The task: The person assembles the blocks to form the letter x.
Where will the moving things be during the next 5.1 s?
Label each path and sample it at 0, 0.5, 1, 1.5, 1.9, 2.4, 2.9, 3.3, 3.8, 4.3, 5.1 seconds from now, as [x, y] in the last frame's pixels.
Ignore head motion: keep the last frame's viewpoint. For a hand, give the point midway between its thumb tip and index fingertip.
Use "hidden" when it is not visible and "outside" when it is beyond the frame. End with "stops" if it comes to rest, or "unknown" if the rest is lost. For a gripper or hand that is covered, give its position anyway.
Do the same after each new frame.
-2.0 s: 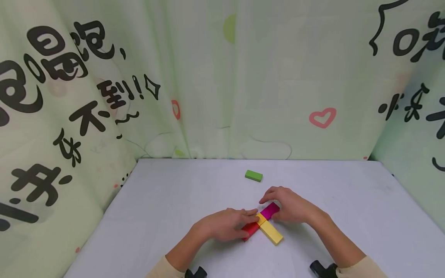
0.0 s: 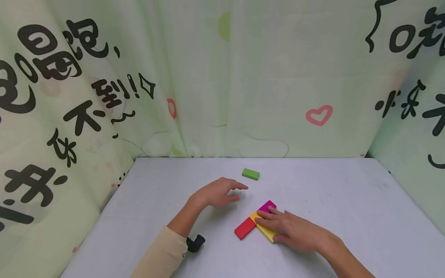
green rectangular block: [251, 175] [251, 175] [251, 175] [251, 174] [251, 174] [251, 175] [250, 177] [248, 181] [246, 187] [245, 195] [243, 202]
left hand: [249, 193] [251, 180] [255, 171] [258, 172] [257, 172] [257, 173] [256, 175] [254, 178] [253, 187] [252, 195] [250, 201]

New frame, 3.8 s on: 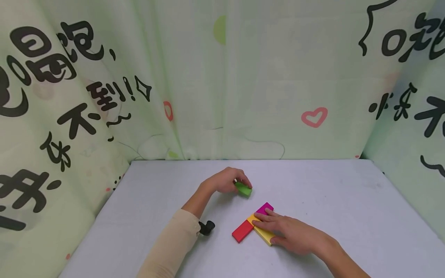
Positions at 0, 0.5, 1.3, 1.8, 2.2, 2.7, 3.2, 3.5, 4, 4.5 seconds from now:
green rectangular block: [243, 189] [242, 198] [241, 204] [241, 206] [241, 207] [242, 209] [243, 209] [243, 208] [244, 208] hidden
left hand: [250, 189] [249, 197] [248, 203] [248, 205] [248, 206] [248, 208] [250, 208] stops

